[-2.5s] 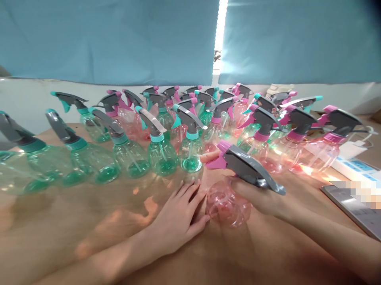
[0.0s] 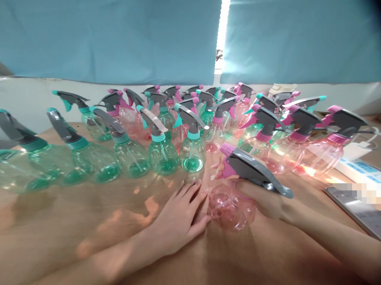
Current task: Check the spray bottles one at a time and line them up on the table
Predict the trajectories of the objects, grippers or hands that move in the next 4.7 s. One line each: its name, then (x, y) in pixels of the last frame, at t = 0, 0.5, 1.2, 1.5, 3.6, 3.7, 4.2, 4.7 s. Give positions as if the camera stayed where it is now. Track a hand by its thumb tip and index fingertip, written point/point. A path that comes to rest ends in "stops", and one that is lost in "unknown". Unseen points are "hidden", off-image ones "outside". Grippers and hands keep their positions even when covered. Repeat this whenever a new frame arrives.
right hand: (231, 183)/(246, 191) (231, 184)/(243, 187) (228, 182)/(232, 190) (231, 183)/(245, 187) (233, 184)/(247, 186) (232, 184)/(240, 186) (232, 185)/(221, 183) (231, 184)/(211, 171)

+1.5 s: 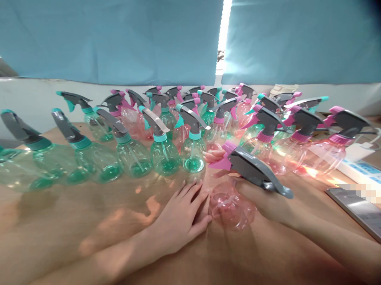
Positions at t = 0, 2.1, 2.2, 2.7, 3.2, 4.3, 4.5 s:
right hand: (233, 183)/(246, 187) (234, 184)/(248, 186) (233, 184)/(241, 187) (233, 186)/(222, 183) (232, 184)/(213, 171) (233, 185)/(223, 185) (235, 185)/(225, 185)

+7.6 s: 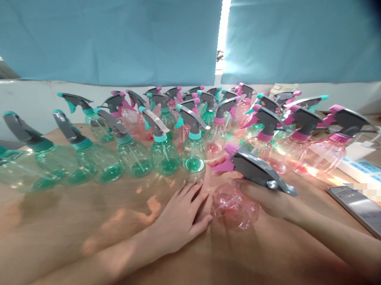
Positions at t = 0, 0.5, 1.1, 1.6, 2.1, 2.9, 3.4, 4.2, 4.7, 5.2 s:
pink spray bottle with grey trigger head: (240, 193) (240, 193) (240, 194) (240, 193) (239, 195) (231, 201) (237, 185) (227, 152) stops
right hand: (236, 184)/(246, 189) (237, 185)/(237, 184) (241, 185)/(252, 181) (235, 183)/(248, 187) (232, 179)/(237, 185) (223, 203)/(258, 221) (228, 192)/(256, 192) (214, 156)/(229, 151) (212, 151)/(229, 140) (213, 150)/(232, 138)

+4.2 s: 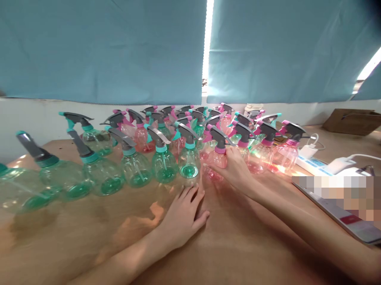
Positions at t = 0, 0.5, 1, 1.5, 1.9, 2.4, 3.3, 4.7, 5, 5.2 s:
pink spray bottle with grey trigger head: (242, 148) (242, 148) (242, 148) (242, 148) (242, 148) (242, 148) (256, 171) hidden (222, 183) (222, 179)
left hand: (207, 213)/(205, 194) (207, 213)/(205, 194) (206, 213)/(205, 194) (207, 213)/(206, 194) (206, 212)/(205, 194) (206, 211)/(205, 194) (206, 209)/(205, 192) (209, 222)/(203, 192) stops
right hand: (208, 162)/(219, 157) (205, 158)/(218, 148) (206, 157)/(220, 146) (207, 162)/(222, 157) (204, 157)/(218, 151) (236, 161)/(242, 155) (243, 177)/(253, 167) unknown

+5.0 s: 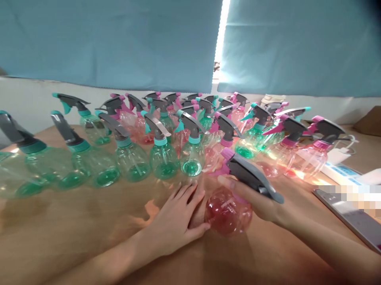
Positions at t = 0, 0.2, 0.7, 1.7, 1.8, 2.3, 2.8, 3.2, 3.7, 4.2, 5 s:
pink spray bottle with grey trigger head: (234, 197) (237, 194) (240, 197) (240, 199) (240, 199) (239, 199) (239, 199) (240, 200) (241, 201) (238, 196) (238, 197)
left hand: (209, 227)/(205, 193) (208, 225)/(205, 193) (208, 221)/(207, 194) stops
right hand: (219, 179)/(217, 178) (219, 177)/(223, 182) (224, 176)/(243, 191) (222, 181)/(218, 179) (222, 182)/(216, 179) (224, 183)/(213, 178) (223, 181)/(220, 185) (221, 183)/(231, 190) (225, 181)/(243, 193) (224, 179)/(214, 173) (223, 182)/(214, 172)

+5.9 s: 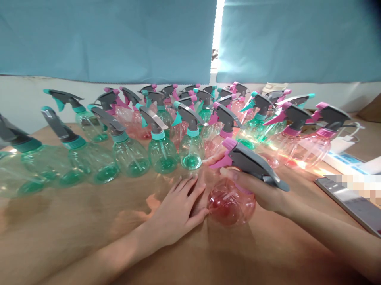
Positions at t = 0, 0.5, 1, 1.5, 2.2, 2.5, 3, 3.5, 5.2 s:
right hand: (221, 172)/(212, 169) (222, 173)/(212, 170) (222, 174)/(211, 167) (226, 175)/(214, 161) unknown

